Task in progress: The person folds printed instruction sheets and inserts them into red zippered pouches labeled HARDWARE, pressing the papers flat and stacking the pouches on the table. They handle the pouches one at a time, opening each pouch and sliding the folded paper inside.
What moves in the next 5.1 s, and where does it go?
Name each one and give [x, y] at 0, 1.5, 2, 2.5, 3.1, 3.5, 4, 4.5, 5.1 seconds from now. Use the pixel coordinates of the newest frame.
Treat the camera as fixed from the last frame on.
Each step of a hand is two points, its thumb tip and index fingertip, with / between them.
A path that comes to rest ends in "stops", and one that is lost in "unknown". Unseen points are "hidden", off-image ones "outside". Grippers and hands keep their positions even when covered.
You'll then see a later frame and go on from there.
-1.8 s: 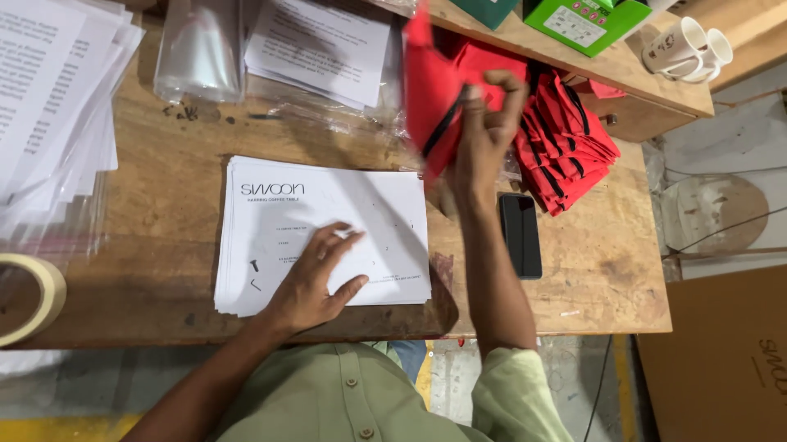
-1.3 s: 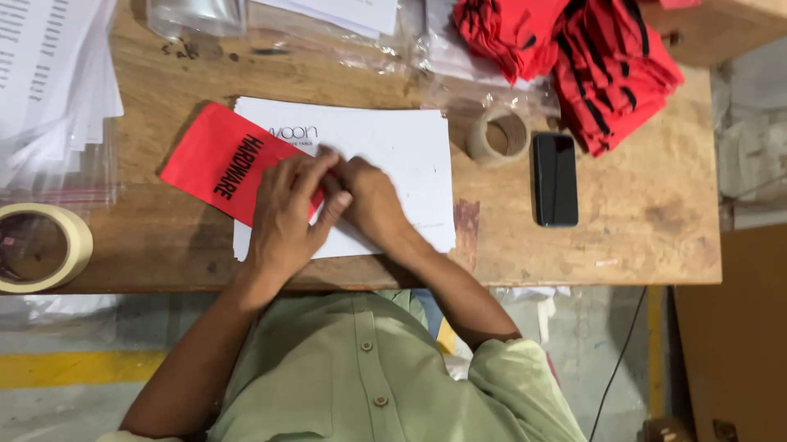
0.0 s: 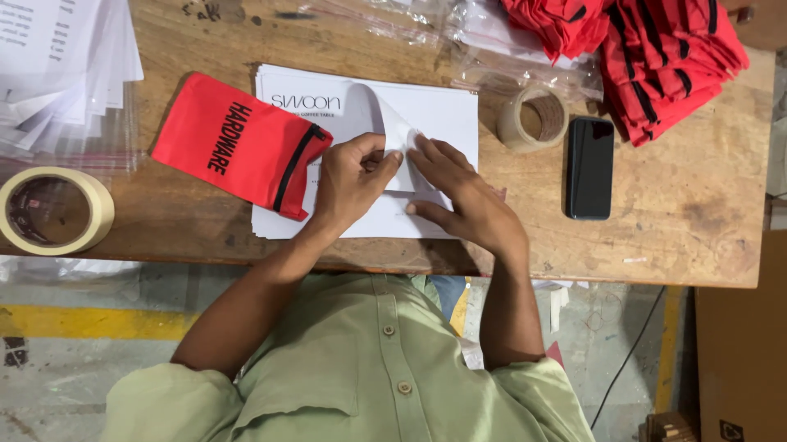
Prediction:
red zippered HARDWARE pouch: [240, 142] [240, 142] [240, 142] [240, 142] [240, 142] [230, 144] [166, 115] [185, 120] [185, 120]
Swoon coffee table assembly sheet: [384, 153] [377, 167] [382, 182] [391, 209] [412, 191] [420, 187] [447, 168] [427, 171] [412, 161]
Swoon care instructions text sheet: hidden outside [442, 82] [470, 178] [486, 178] [408, 276] [426, 257] [440, 263] [436, 248]
left hand: [399, 157]/[393, 151] [372, 157]/[370, 135] [348, 159]/[352, 129] [370, 167]/[386, 134] [467, 205]/[460, 142] [366, 148]/[363, 87] [300, 117]/[302, 80] [333, 109]/[322, 68] [318, 111]/[302, 71]
right hand: [414, 212]/[411, 150] [439, 41]/[418, 34] [523, 162]/[520, 147] [543, 224]/[538, 219] [457, 230]/[471, 176] [479, 257]/[477, 193] [506, 201]/[500, 195] [494, 183]/[489, 181] [496, 156]/[498, 150]

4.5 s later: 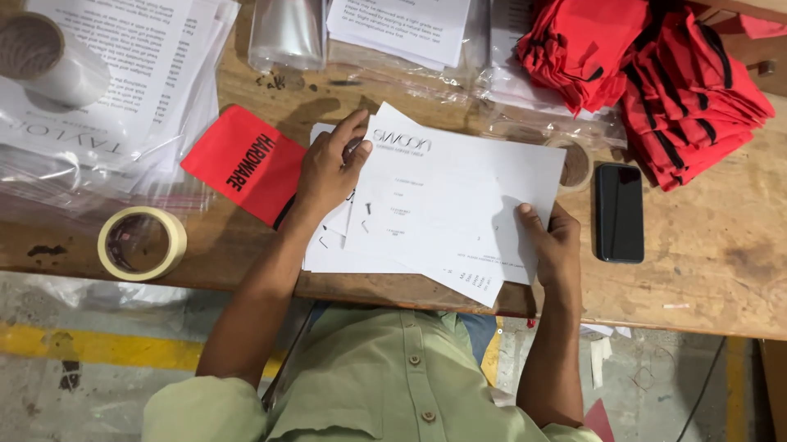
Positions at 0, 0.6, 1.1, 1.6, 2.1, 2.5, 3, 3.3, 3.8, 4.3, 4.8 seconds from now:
Swoon coffee table assembly sheet: [455, 196] [440, 187] [429, 205] [429, 206] [427, 204] [425, 204] [415, 191] [419, 177] [410, 186] [415, 182] [443, 184]
left hand: [369, 145]/[360, 112] [356, 148]/[343, 116] [348, 140]/[346, 123] [346, 139]/[346, 121] [345, 140]/[345, 118] [346, 140]/[345, 117] [319, 134]/[324, 129] [316, 128]/[313, 104] [312, 137]/[314, 116] [317, 136]/[316, 117] [341, 146]/[340, 124]
right hand: [523, 206]/[519, 205] [522, 180]/[524, 175] [507, 218]/[506, 217] [504, 217]/[503, 216] [502, 215]/[501, 214] [500, 215]/[500, 216] [498, 213]/[508, 202] [492, 220]/[532, 182] [474, 253]/[517, 202] [497, 225]/[547, 190] [499, 224]/[501, 213]

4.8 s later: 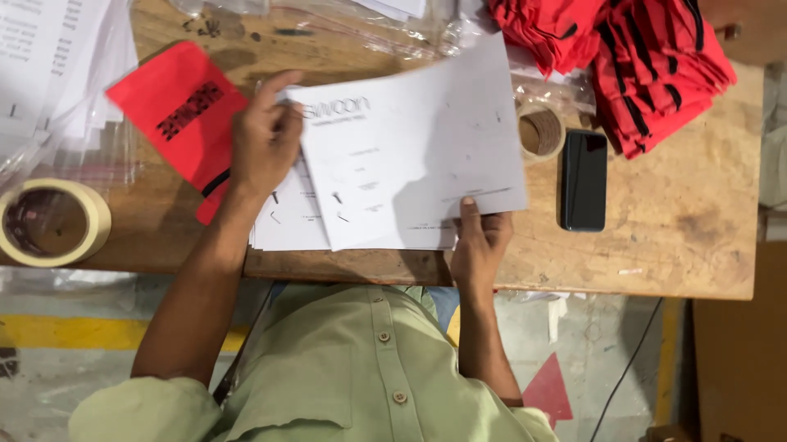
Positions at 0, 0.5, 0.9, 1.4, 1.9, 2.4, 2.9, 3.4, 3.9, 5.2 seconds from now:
Swoon coffee table assembly sheet: [412, 153] [386, 173] [380, 177] [380, 180] [380, 179] [374, 183] [379, 172] [394, 175] [414, 110] [367, 122]
left hand: [295, 103]/[294, 75] [325, 127]/[328, 103] [321, 126]/[326, 103] [323, 131]/[329, 109] [322, 131]/[328, 111] [321, 136]/[334, 113] [312, 129]/[324, 105] [323, 116]/[335, 88] [343, 129]/[350, 86] [346, 190]/[342, 185]
right hand: [469, 199]/[471, 187] [415, 235]/[388, 195] [412, 243]/[380, 202] [406, 243]/[379, 206] [393, 216]/[400, 155] [372, 153]/[396, 106] [397, 196]/[416, 154] [457, 218]/[468, 190] [428, 134]/[439, 111] [396, 174]/[369, 145]

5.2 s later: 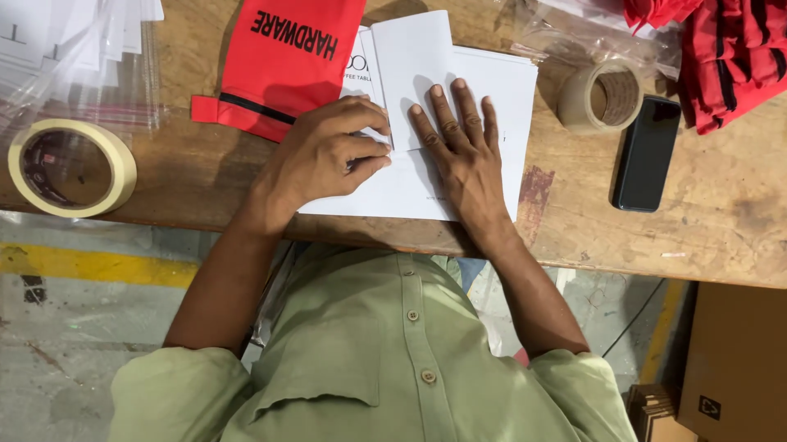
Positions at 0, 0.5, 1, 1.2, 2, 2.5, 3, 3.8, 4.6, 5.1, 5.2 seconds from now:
Swoon coffee table assembly sheet: [414, 81] [410, 81] [404, 78] [407, 80] [400, 85] [395, 85] [396, 82] [421, 48] [439, 29] outside outside
left hand: [386, 160]/[382, 155] [389, 158]/[387, 147] [387, 156]/[390, 151] [399, 163]/[383, 157] [398, 149]/[449, 124] [391, 141]/[445, 118] [404, 151]/[449, 116] [426, 6]/outside outside outside [454, 11]/outside
right hand: [439, 143]/[413, 108] [427, 148]/[400, 117] [441, 139]/[415, 96] [461, 153]/[480, 83] [454, 190]/[450, 148] [452, 183]/[456, 140] [454, 183]/[456, 144] [458, 120]/[459, 107] outside outside outside

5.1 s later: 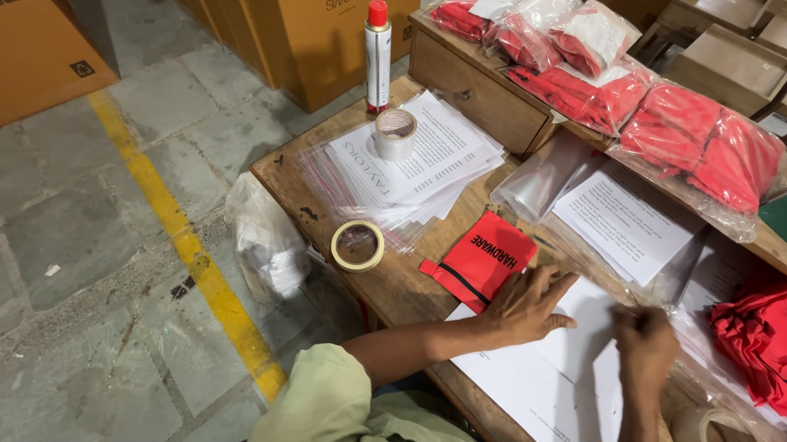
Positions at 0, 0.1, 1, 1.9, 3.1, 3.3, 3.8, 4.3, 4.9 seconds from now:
red zippered HARDWARE pouch: [486, 259] [486, 259] [486, 259] [468, 254] [551, 313] [539, 310] [536, 313] [527, 305] [525, 306]
Swoon coffee table assembly sheet: [580, 322] [603, 324] [592, 354] [578, 350] [595, 332] [584, 325] [629, 347] [586, 384] [562, 395]
left hand: [572, 324]/[572, 273] [577, 329]/[574, 271] [540, 350]/[567, 314] [476, 306]/[475, 298] [515, 340]/[522, 336] [524, 353]/[520, 345] [542, 345]/[525, 342] [538, 340]/[531, 336] [539, 339]/[535, 331]
right hand: [620, 313]/[631, 316] [659, 326]/[661, 333] [593, 372]/[600, 357] [590, 372]/[609, 362] [589, 363]/[589, 358] [579, 360]/[578, 356] [615, 376]/[628, 371] [578, 417]/[634, 413] [566, 424]/[614, 417]

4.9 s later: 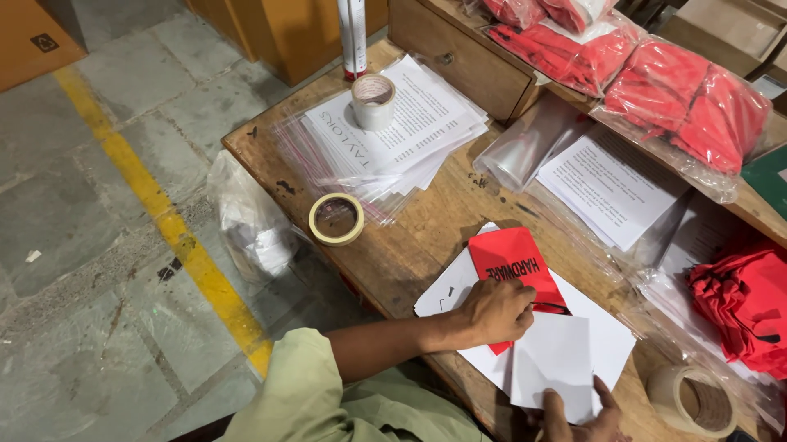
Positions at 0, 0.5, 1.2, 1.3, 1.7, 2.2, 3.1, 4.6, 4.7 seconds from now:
red zippered HARDWARE pouch: [514, 277] [506, 275] [502, 281] [505, 282] [514, 309] [531, 330] outside outside outside
Swoon coffee table assembly sheet: [551, 363] [544, 356] [510, 369] [514, 370] [517, 382] [524, 384] hidden hidden hidden
left hand: [528, 310]/[524, 302] [532, 313]/[526, 306] [521, 334]/[527, 327] [505, 331]/[519, 324] [511, 365]/[534, 365] [520, 370]/[544, 365] [523, 397]/[547, 387] [510, 404]/[526, 397] [511, 404]/[527, 397]
right hand: [554, 390]/[600, 382] [553, 381]/[575, 367] [515, 375]/[536, 361] [524, 377]/[549, 367] [518, 389]/[517, 385] [533, 392]/[534, 401] outside [717, 353]/[716, 349] [706, 355]/[708, 353]

